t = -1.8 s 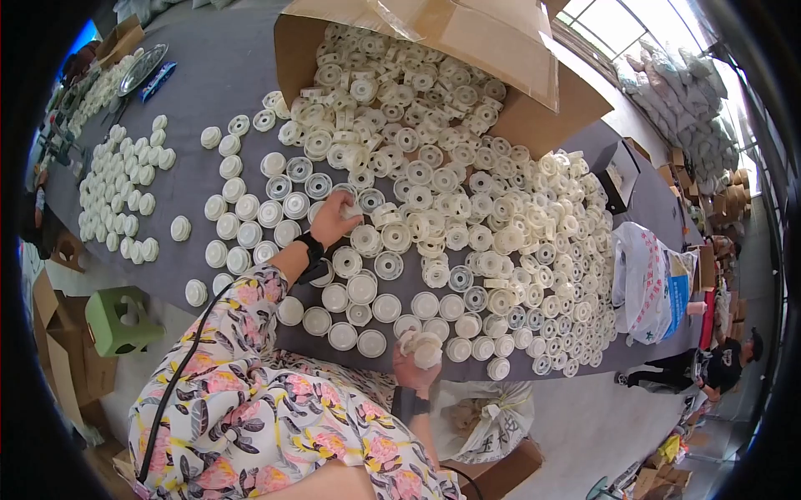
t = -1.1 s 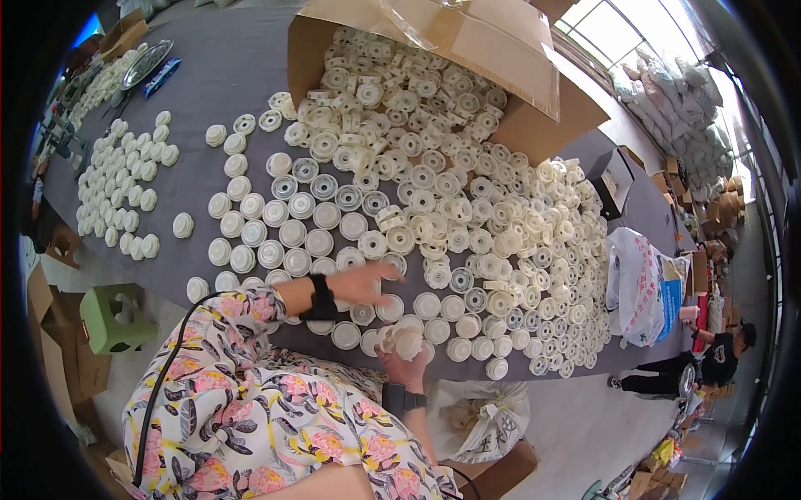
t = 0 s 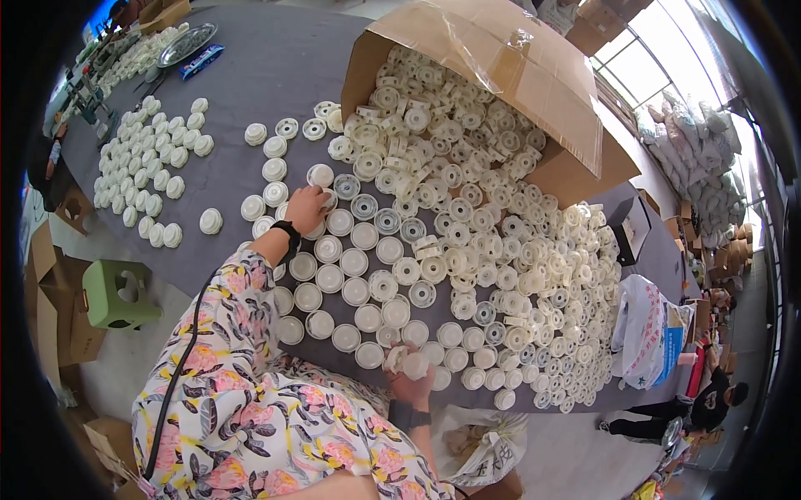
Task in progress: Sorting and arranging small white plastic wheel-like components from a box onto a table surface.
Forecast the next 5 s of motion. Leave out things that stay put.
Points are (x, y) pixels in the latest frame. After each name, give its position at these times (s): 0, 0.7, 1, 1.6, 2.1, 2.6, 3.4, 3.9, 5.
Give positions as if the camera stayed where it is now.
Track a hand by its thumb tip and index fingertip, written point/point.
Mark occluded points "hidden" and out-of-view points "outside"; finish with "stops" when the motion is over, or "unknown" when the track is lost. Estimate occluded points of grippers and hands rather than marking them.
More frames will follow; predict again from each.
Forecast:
handful of white plastic caps: (408, 362) (396, 347) (398, 341) (396, 352) (404, 360) (381, 330) (383, 334) hidden hidden
white plastic cap: (328, 197) (341, 224) (341, 224) (341, 224) hidden hidden hidden hidden hidden
white plastic cap: hidden hidden (392, 323) (367, 214) (350, 188) hidden hidden hidden hidden
left hand: (325, 211)/(328, 198) (392, 360)/(416, 336) (404, 334)/(406, 322) (379, 224)/(367, 207) (344, 200)/(344, 178) (377, 346)/(400, 328) (380, 350)/(401, 324) (351, 215)/(348, 191) (370, 289)/(383, 281)
right hand: (425, 357)/(407, 343) (412, 336)/(398, 325) (413, 335)/(397, 327) (400, 342)/(394, 333) (418, 351)/(409, 344) (391, 328)/(386, 315) (393, 332)/(382, 322) (468, 393)/(462, 384) (435, 403)/(438, 406)

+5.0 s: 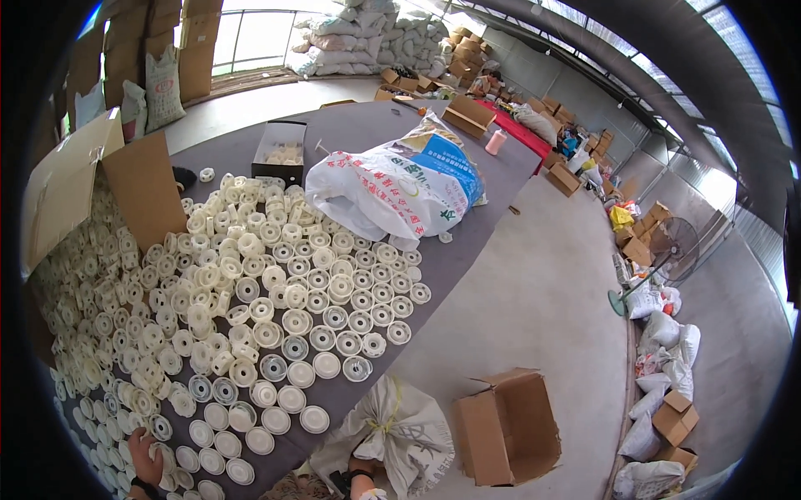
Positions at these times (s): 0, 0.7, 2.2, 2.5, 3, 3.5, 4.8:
handful of white plastic caps: hidden hidden (355, 488) (282, 496) (214, 489) (232, 480) (240, 476)
left hand: (157, 456)/(151, 443) (156, 456)/(154, 444) (191, 477)/(191, 473) (202, 491)/(200, 477) outside/(203, 486) (151, 461)/(155, 454) (216, 492)/(212, 466)
right hand: (353, 445)/(362, 441) (337, 432)/(340, 432) (356, 484)/(347, 483) (287, 498)/(279, 489) (220, 487)/(208, 482) (238, 495)/(229, 485) (235, 464)/(226, 467)

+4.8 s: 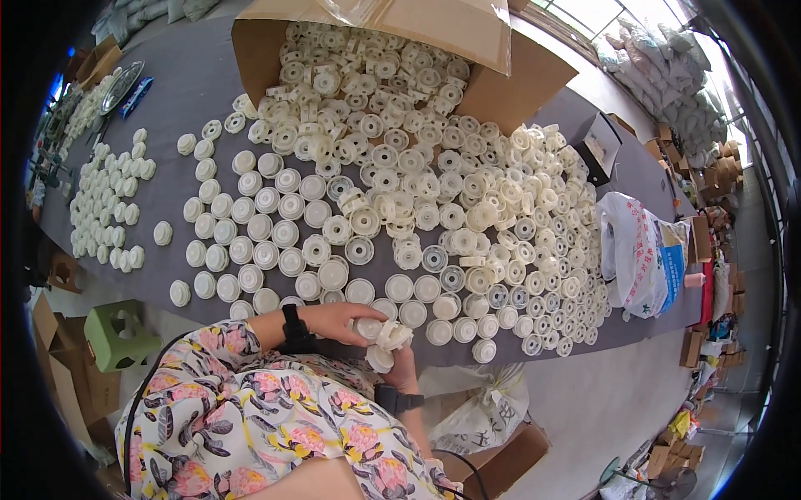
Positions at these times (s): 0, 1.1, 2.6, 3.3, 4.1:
handful of white plastic caps: (387, 341) (435, 345) (439, 361) stops
white plastic cap: hidden hidden (448, 264) (424, 286) hidden
left hand: (366, 344)/(385, 322) (418, 271)/(434, 254) (451, 277)/(454, 254) (424, 290)/(430, 282) (433, 314)/(447, 306)
right hand: (396, 331)/(379, 324) (441, 343)/(432, 336) (443, 356)/(435, 348) (450, 359)/(441, 351) (449, 358)/(441, 351)

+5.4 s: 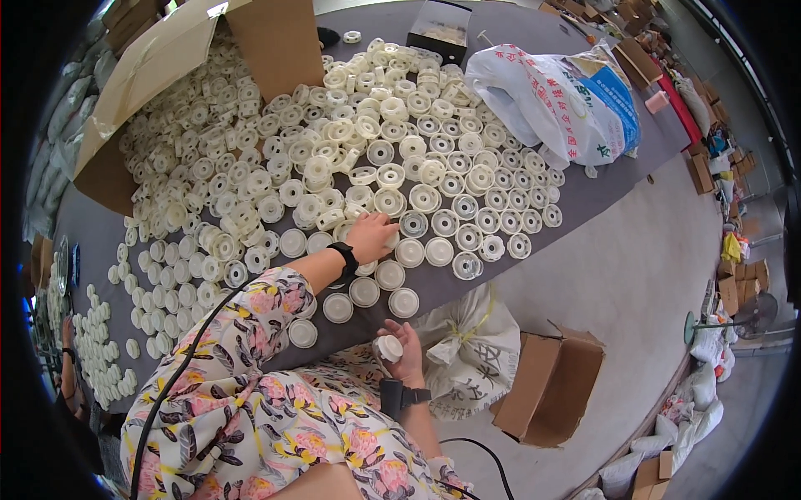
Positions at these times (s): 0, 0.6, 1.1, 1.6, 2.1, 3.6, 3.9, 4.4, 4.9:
handful of white plastic caps: (389, 347) (393, 341) (411, 321) hidden hidden hidden hidden hidden hidden
white plastic cap: hidden hidden hidden hidden hidden (429, 355) (463, 273) (467, 267) hidden
left hand: (387, 252)/(397, 229) (379, 251)/(388, 227) (413, 330)/(422, 311) (412, 244)/(417, 218) (408, 241)/(418, 231) (422, 368)/(445, 353) (457, 292)/(473, 266) (458, 281)/(474, 260) (355, 337)/(363, 323)
right hand: (405, 322)/(386, 319) (412, 320)/(396, 315) (426, 313)/(414, 301) (427, 350)/(412, 351) (424, 371)/(424, 367) (446, 363)/(431, 349) (475, 332)/(470, 319) (441, 356)/(432, 346) (377, 325)/(383, 310)

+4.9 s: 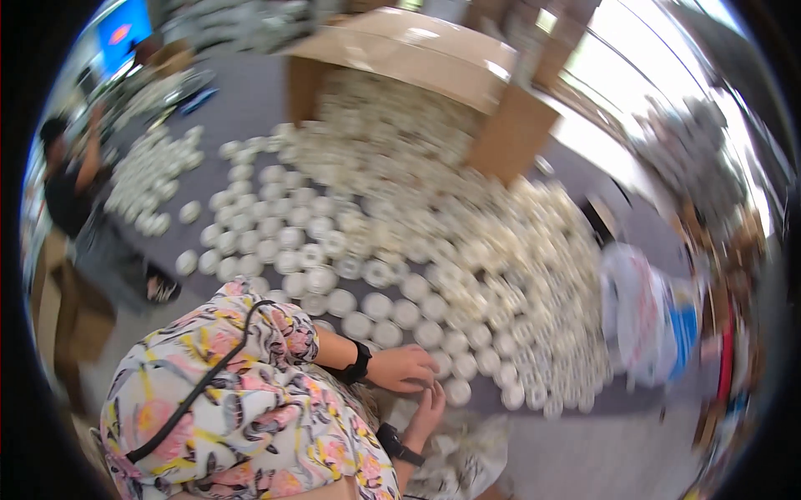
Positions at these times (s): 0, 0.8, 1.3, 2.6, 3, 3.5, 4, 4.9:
group of capped white plastic wheels: (250, 231) (250, 231) (236, 238) (183, 205) (176, 181) (183, 170) stops
capped white plastic wheel: hidden (252, 301) (234, 277) (163, 237) (163, 237) (180, 242) (222, 198) hidden
left hand: (416, 390)/(430, 385) (246, 315)/(218, 278) (242, 298)/(216, 266) (179, 236)/(157, 220) (170, 212)/(150, 198) (192, 255)/(184, 230) (244, 176)/(246, 151) (234, 153)/(239, 139)
right hand: (427, 389)/(435, 381) (284, 330)/(303, 294) (259, 291)/(273, 253) (203, 239)/(213, 201) (189, 197)/(201, 167) (259, 213)/(277, 192) (263, 205)/(280, 189) (239, 175)/(248, 157)

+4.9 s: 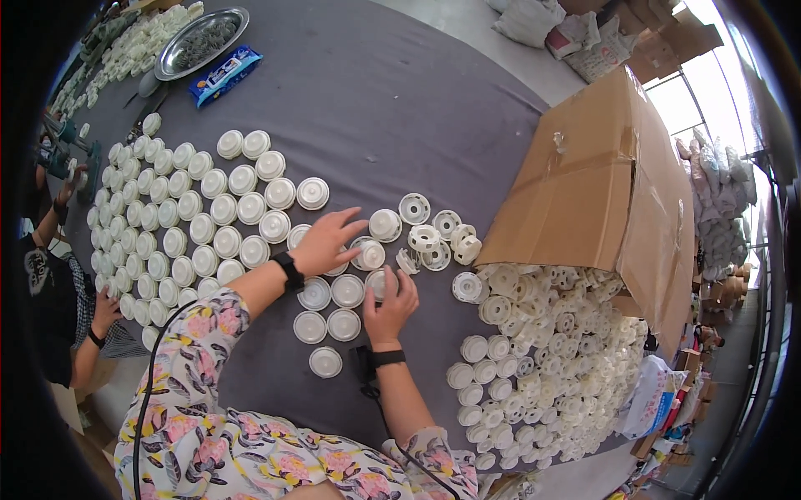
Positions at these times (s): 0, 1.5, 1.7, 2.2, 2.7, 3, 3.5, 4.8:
small group of capped white plastic wheels: (340, 278) (348, 292) (348, 292) (348, 292) (348, 292) (348, 292) (350, 294) (294, 234)
white plastic wheel: hidden (424, 328) (420, 325) (422, 332) (427, 339) (431, 337) (411, 323) (355, 256)
open white plastic wheel: hidden (395, 358) (395, 358) (395, 358) (395, 358) (395, 358) (395, 358) (352, 310)
left hand: (357, 250)/(364, 222) (425, 340)/(434, 320) (421, 320)/(432, 307) (419, 346)/(435, 325) (413, 345)/(439, 329) (421, 349)/(443, 334) (369, 333)/(389, 304) (354, 291)/(368, 262)
right hand: (368, 290)/(389, 267) (429, 333)/(418, 324) (428, 333)/(416, 325) (426, 333)/(424, 325) (429, 343)/(435, 332) (432, 345)/(438, 334) (400, 337)/(431, 311) (363, 285)/(379, 261)

